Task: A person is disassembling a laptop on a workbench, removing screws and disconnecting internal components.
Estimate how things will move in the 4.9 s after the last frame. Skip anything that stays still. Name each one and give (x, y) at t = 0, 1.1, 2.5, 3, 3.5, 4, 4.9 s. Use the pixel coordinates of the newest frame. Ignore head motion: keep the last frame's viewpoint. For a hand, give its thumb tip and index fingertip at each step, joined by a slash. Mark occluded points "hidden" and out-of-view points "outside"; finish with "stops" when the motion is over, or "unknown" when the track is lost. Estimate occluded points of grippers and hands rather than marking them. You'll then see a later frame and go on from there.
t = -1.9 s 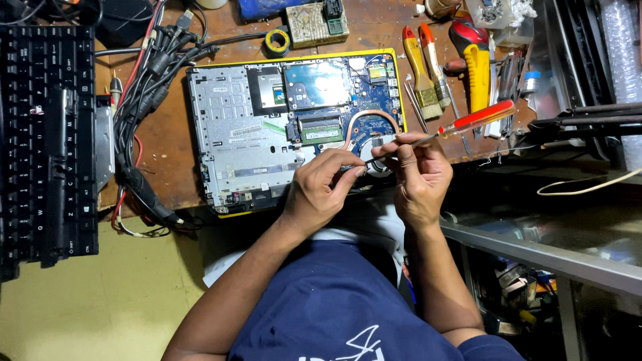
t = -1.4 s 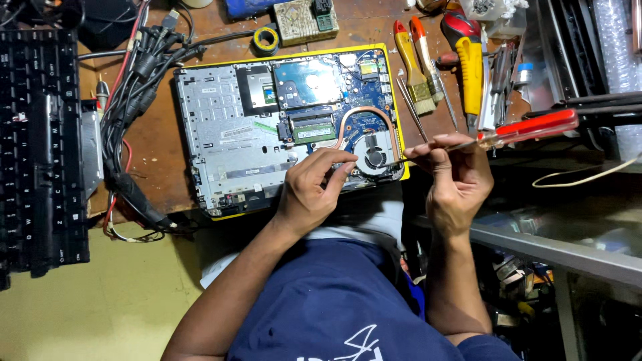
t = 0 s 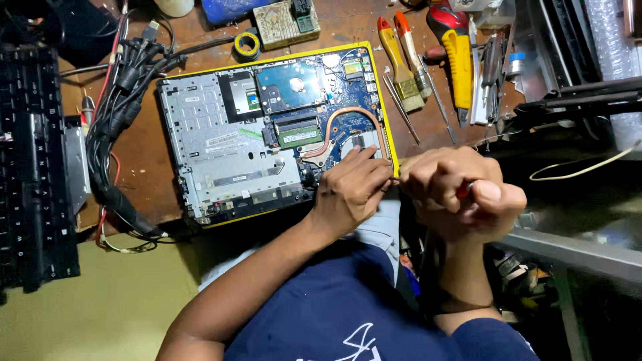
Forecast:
red-handled screwdriver: (456, 189) (455, 169) (442, 164) (453, 166) (452, 160) (455, 161) (453, 167)
left hand: (390, 177)/(388, 175) (393, 177)/(403, 169) (384, 178)/(398, 176) (305, 193)/(303, 189) (298, 195)/(302, 202) (308, 176)/(312, 167) (383, 97)/(382, 98)
right hand: (478, 195)/(457, 205) (500, 179)/(466, 156) (398, 175)/(407, 156) (399, 167)/(398, 144) (399, 161)/(396, 142) (403, 160)/(399, 143) (400, 165)/(393, 150)

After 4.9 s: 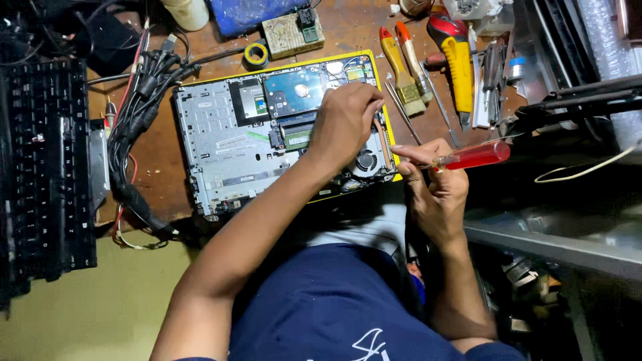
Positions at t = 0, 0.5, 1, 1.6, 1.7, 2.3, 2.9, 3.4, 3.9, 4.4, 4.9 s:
red-handled screwdriver: (449, 161) (442, 163) (433, 156) (433, 148) (436, 145) (433, 156) (481, 144) (449, 147) (496, 142) (454, 117) (417, 91)
left hand: (384, 99)/(383, 100) (372, 72)/(373, 80) (368, 104)/(378, 90) (352, 174)/(369, 155) (353, 173)/(365, 154) (368, 180)/(367, 167) (369, 178)/(365, 173) (359, 167)/(358, 165) (314, 152)/(327, 140) (319, 151)/(329, 142) (386, 114)/(393, 120)
right hand: (399, 161)/(392, 147) (396, 163)/(391, 151) (392, 167)/(392, 147) (398, 162)/(388, 148) (391, 164)/(389, 149) (393, 166)/(389, 165) (437, 151)/(436, 148) (409, 154)/(411, 152) (455, 141)/(459, 138) (414, 118)/(412, 122) (382, 111)/(390, 110)

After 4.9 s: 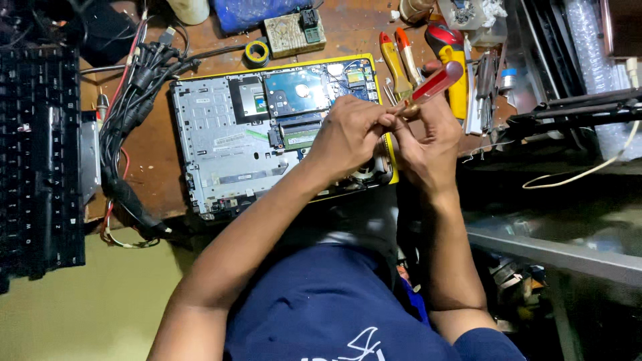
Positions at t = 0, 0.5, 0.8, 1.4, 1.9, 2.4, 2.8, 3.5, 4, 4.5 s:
red-handled screwdriver: (421, 94) (422, 90) (418, 87) (423, 84) (428, 80) (429, 87) (424, 85) (426, 97) (429, 88) (422, 100)
left hand: (389, 116)/(395, 122) (391, 116)/(390, 130) (383, 117)/(385, 126) (387, 124)/(386, 121) (378, 120)/(390, 127) (386, 121)/(387, 134) (388, 119)/(396, 124) (362, 128)/(366, 119) (355, 126)/(364, 120) (357, 126)/(364, 119)
right hand: (386, 113)/(394, 111) (383, 109)/(395, 110) (382, 110)/(389, 110) (446, 61)/(434, 88) (475, 57)/(418, 60) (494, 85)/(424, 63) (473, 77)/(402, 66) (391, 109)/(396, 102) (395, 104)/(385, 99) (384, 115)/(388, 107)

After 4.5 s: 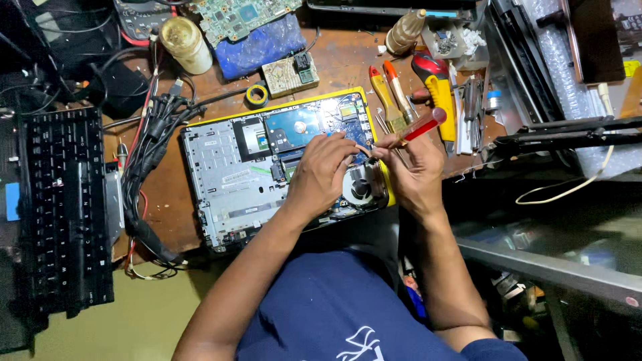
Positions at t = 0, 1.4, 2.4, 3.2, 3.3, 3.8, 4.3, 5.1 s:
red-handled screwdriver: (409, 135) (438, 127) (418, 101) (347, 135) (348, 133) (353, 128) (389, 106) (293, 134)
laptop cooling fan: (360, 187) (360, 187) (360, 187) (360, 187) (360, 187) (346, 185) (345, 183) (68, 176)
left hand: (352, 158)/(358, 152) (363, 171)/(357, 165) (345, 150)/(348, 145) (338, 150)/(344, 147) (339, 150)/(343, 147) (338, 151)/(342, 147) (364, 175)/(358, 159) (94, 178)/(105, 181)
right hand: (375, 150)/(379, 143) (402, 140)/(394, 136) (413, 131)/(398, 128) (352, 164)/(361, 164) (352, 163)/(363, 164) (352, 160)/(362, 164) (377, 143)/(378, 147) (300, 161)/(295, 164)

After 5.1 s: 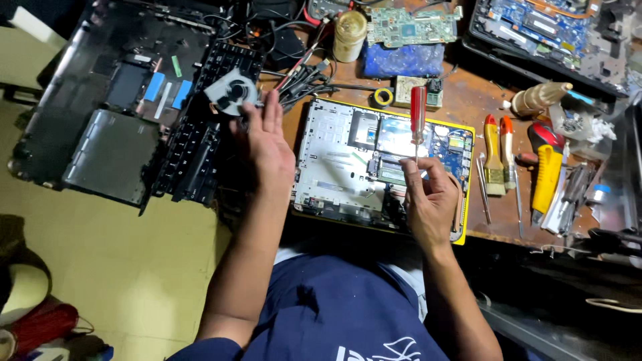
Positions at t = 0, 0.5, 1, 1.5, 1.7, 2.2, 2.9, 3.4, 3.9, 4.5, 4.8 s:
red-handled screwdriver: (417, 137) (513, 152) (519, 168) (512, 166) stops
laptop cooling fan: (232, 93) (210, 91) stops
left hand: (247, 103)/(241, 111) (261, 114)/(250, 98) (367, 158)/(379, 154) (400, 195)/(401, 190) (419, 210)/(414, 203) stops
right hand: (412, 162)/(404, 163) (502, 178)/(485, 171) (507, 190)/(498, 175) (500, 189)/(490, 176) stops

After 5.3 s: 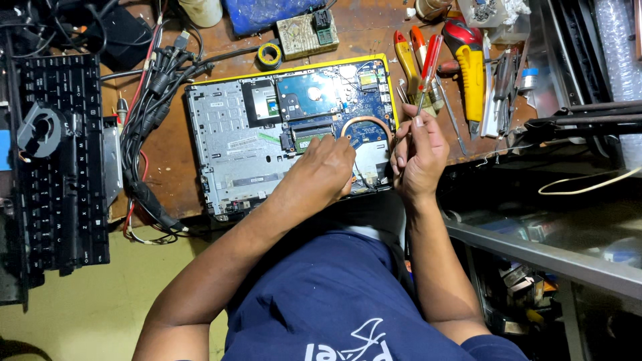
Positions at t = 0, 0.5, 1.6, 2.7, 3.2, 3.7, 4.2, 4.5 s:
red-handled screwdriver: (422, 87) (423, 88) (424, 87) (424, 87) (424, 86) (377, 108) (331, 143) (327, 143)
left hand: (350, 174)/(342, 167) (349, 173)/(342, 165) (351, 177)/(342, 168) (352, 173)/(342, 164) (353, 171)/(342, 162) (341, 165)/(344, 159) (334, 168)/(329, 167) (331, 165)/(326, 166)
right hand: (419, 118)/(408, 106) (419, 117)/(408, 106) (419, 118)/(408, 106) (419, 118)/(408, 107) (419, 118)/(408, 106) (366, 143)/(367, 138) (349, 173)/(349, 166) (345, 174)/(347, 168)

